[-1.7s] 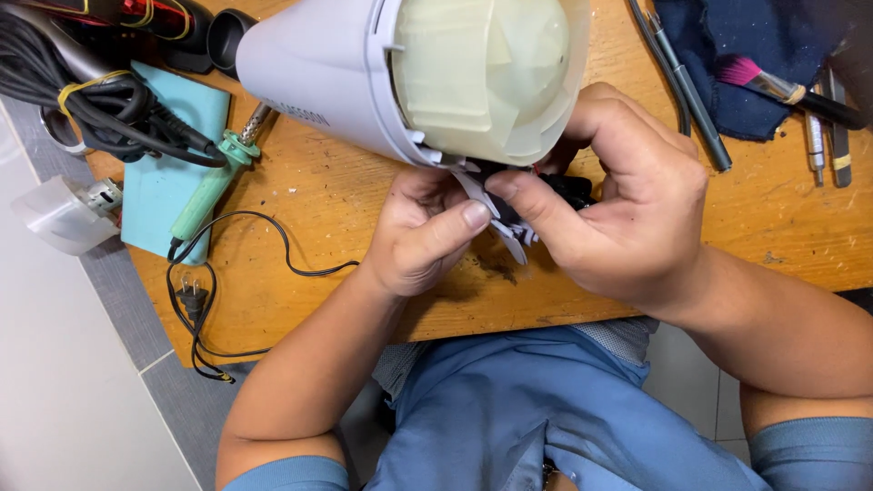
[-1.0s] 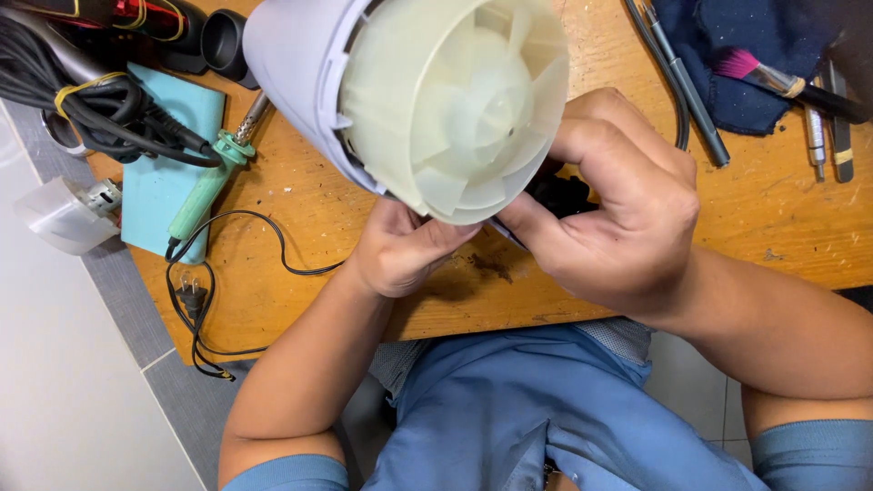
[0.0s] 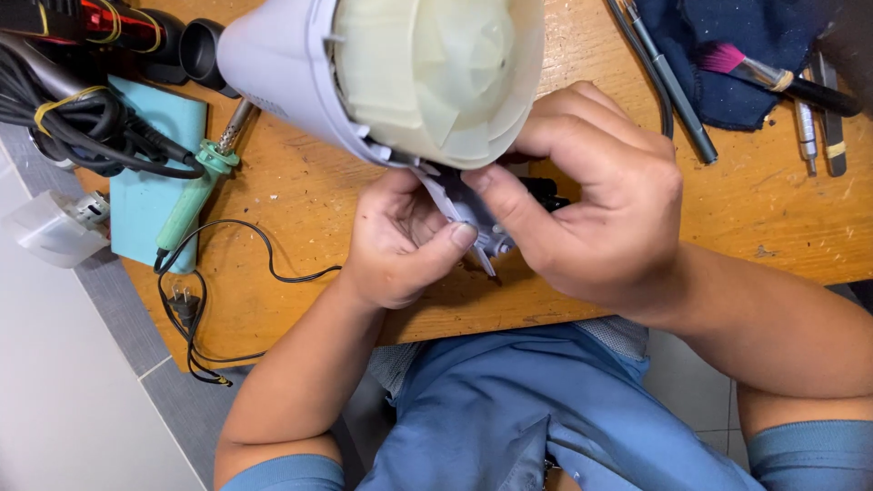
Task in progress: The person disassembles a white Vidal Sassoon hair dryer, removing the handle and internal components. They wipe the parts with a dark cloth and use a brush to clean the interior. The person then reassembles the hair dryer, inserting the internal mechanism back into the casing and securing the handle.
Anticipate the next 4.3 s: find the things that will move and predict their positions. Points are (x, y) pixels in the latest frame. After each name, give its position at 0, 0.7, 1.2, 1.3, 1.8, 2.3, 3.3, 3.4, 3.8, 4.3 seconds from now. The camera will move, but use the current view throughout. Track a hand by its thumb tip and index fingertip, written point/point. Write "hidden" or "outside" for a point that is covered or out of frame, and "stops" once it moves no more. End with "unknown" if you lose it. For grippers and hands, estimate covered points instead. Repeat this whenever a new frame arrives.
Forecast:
white Vidal Sassoon hair dryer: (375, 82) (388, 83) (379, 84) (378, 86) (373, 108) (392, 96) (368, 115) (368, 118) (366, 113) (376, 117)
left hand: (465, 232)/(459, 182) (461, 231)/(474, 163) (401, 220)/(453, 151) (407, 224)/(452, 149) (406, 176)/(426, 184) (398, 188)/(393, 208) (370, 186)/(383, 217) (368, 183)/(385, 225) (331, 163)/(420, 184) (355, 165)/(423, 175)
right hand: (475, 158)/(488, 149) (481, 140)/(485, 115) (466, 239)/(489, 108) (463, 230)/(484, 124) (439, 237)/(443, 159) (460, 210)/(484, 166) (445, 217)/(474, 162) (443, 228)/(474, 168) (455, 219)/(471, 158) (441, 240)/(455, 185)

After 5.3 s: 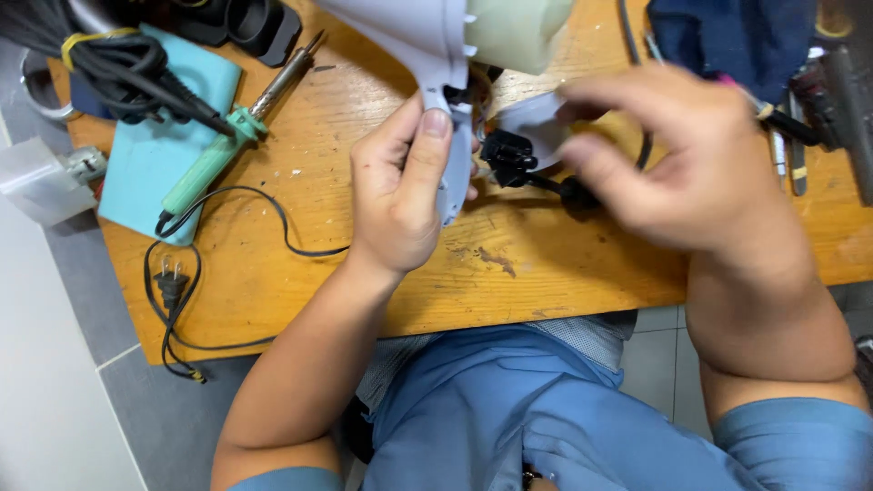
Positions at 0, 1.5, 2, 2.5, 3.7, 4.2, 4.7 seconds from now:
white Vidal Sassoon hair dryer: (436, 48) (419, 27) (379, 31) stops
dark navy cloth: (730, 38) hidden hidden (695, 78) hidden (511, 125) (440, 156)
left hand: (439, 120)/(470, 133) (436, 98)/(439, 104) (497, 242)/(527, 230) outside outside (451, 156)/(439, 183) (438, 143)/(400, 195)

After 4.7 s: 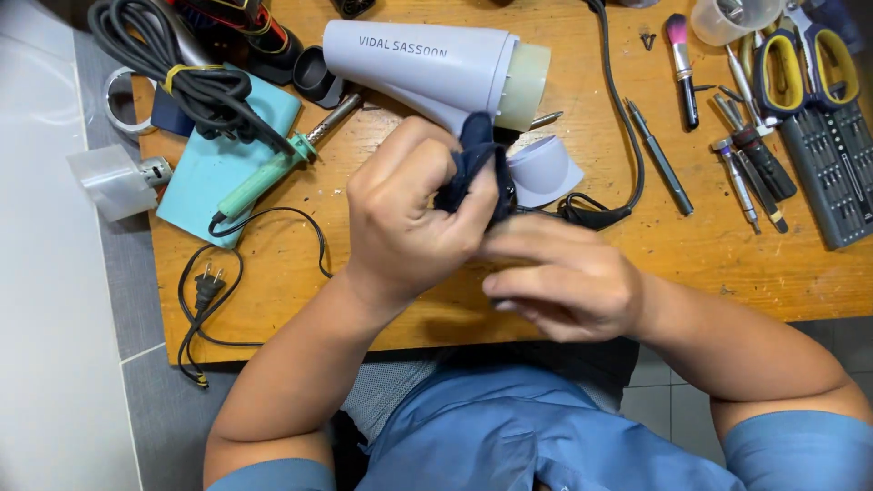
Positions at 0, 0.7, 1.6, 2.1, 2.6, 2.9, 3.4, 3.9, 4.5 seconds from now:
dark navy cloth: (477, 170) (592, 238) (481, 233) (484, 233) (466, 242) (460, 218) (467, 212) stops
left hand: (485, 153)/(452, 192) (561, 203)/(588, 178) (523, 227)/(524, 180) (521, 222)/(523, 174) (504, 213)/(497, 214) (506, 221)/(498, 204) (510, 233)/(506, 171) (518, 228)/(515, 152) (508, 220)/(505, 175)
right hand: (510, 301)/(497, 280) (605, 194)/(604, 181) (535, 210)/(546, 193) (539, 199)/(532, 180) (534, 221)/(532, 175) (519, 239)/(531, 187) (532, 202)/(535, 182) (537, 197)/(535, 174) (540, 203)/(536, 166)

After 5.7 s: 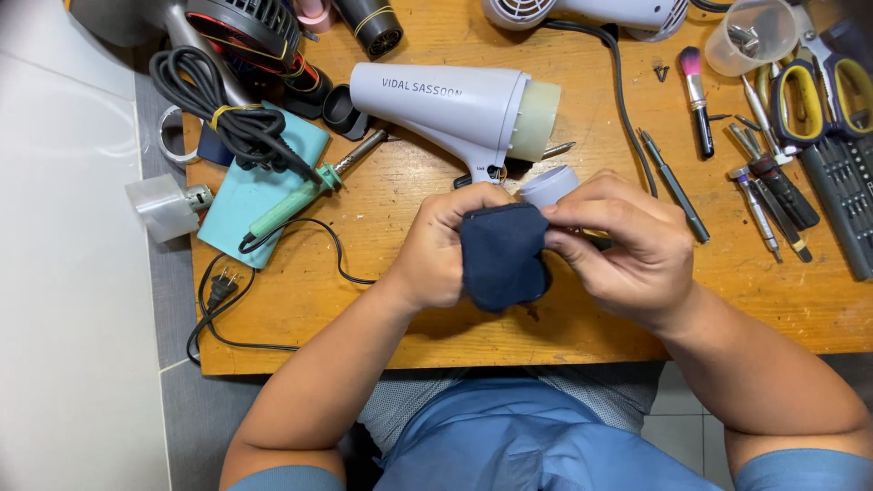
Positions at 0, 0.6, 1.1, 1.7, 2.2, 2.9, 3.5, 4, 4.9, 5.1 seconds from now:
dark navy cloth: (505, 252) (487, 235) (511, 251) (505, 263) (530, 235) (533, 217) (376, 231) stops
pink-bristled makeup brush: (697, 102) (697, 102) (697, 102) (697, 102) (697, 102) (697, 102) (697, 102) (697, 102) (784, 77) (717, 105)
small black plastic button: hidden hidden hidden hidden hidden (540, 207) (579, 164) (609, 151) (611, 52) (615, 49)
left hand: (529, 243)/(522, 228) (528, 222)/(528, 193) (534, 242)/(524, 195) (518, 225)/(520, 213) (500, 234)/(518, 213) (504, 230)/(519, 156) (352, 207)/(324, 178) (606, 167)/(616, 147) (593, 67)/(602, 44) (602, 82)/(616, 68)
right hand: (539, 230)/(541, 220) (537, 241)/(524, 199) (551, 244)/(538, 188) (544, 244)/(540, 194) (559, 233)/(564, 189) (547, 218)/(551, 197) (594, 171)/(611, 136) (647, 118)/(653, 87) (815, 71)/(821, 55) (738, 109)/(742, 86)

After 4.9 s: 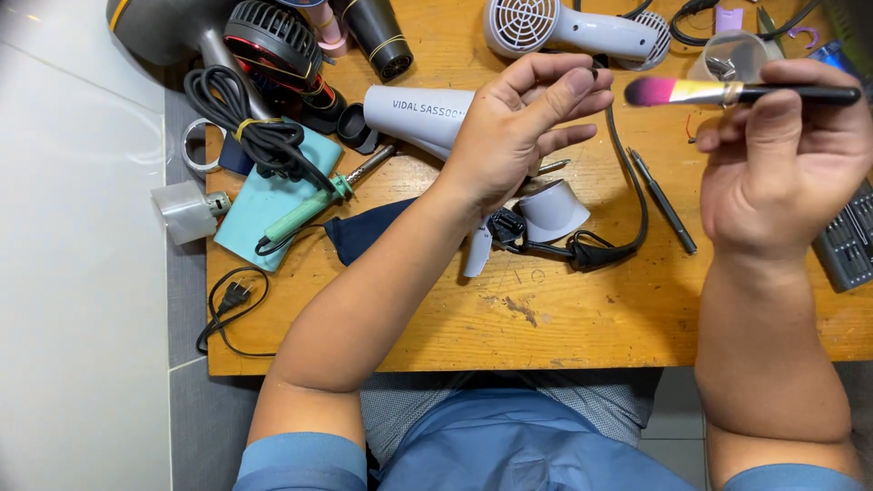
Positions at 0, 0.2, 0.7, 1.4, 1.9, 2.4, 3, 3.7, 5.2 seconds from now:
pink-bristled makeup brush: (737, 93) (681, 114) (684, 133) (735, 114) (663, 142) (643, 154) (684, 129) (668, 158) (668, 158)
small black plastic button: (595, 74) (597, 71) (604, 72) (612, 127) (594, 139) (595, 132) (596, 123) (522, 196) (549, 192)
left hand: (579, 86)/(587, 67) (587, 99)/(599, 88) (601, 115)/(601, 60) (611, 161)/(633, 58) (583, 150)/(628, 57) (583, 152)/(619, 54) (599, 153)/(617, 42) (506, 190)/(530, 183) (433, 297)/(422, 298)
right hand: (771, 91)/(778, 78) (705, 123)/(710, 104) (697, 135)/(703, 118) (750, 120)/(751, 107) (657, 160)/(662, 136) (646, 172)/(647, 147) (689, 125)/(697, 116) (534, 226)/(561, 180) (550, 197)/(552, 181)

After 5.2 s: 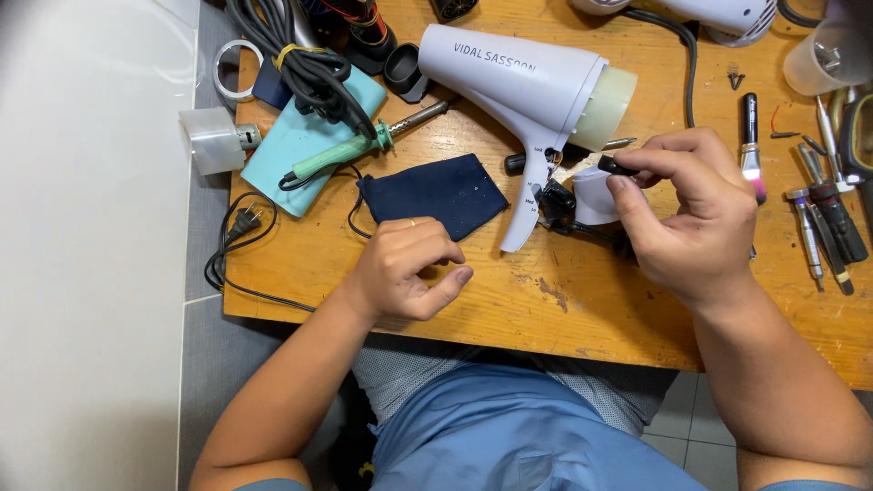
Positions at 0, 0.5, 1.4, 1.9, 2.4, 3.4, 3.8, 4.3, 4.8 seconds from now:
white Vidal Sassoon hair dryer: (525, 95) (525, 95) (533, 72) (549, 78) (548, 80) (541, 85) (527, 78) (524, 82) (537, 94)
small black plastic button: (617, 166) (602, 171) (589, 159) (587, 165) (581, 172) (591, 181) (606, 166) (591, 172) (581, 178)
left hand: (470, 265)/(457, 264) (504, 199)/(483, 203) (563, 177)/(546, 170) (575, 203)/(550, 176) (584, 222)/(552, 181) (581, 223)/(547, 174) (573, 216)/(540, 166) (576, 221)/(541, 167) (585, 240)/(544, 184)
right hand: (616, 172)/(623, 154) (604, 180)/(603, 162) (592, 168)/(601, 159) (589, 172)/(605, 165) (582, 181)/(604, 177) (587, 198)/(612, 176) (630, 178)/(611, 148) (593, 173)/(604, 161) (580, 185)/(600, 174)

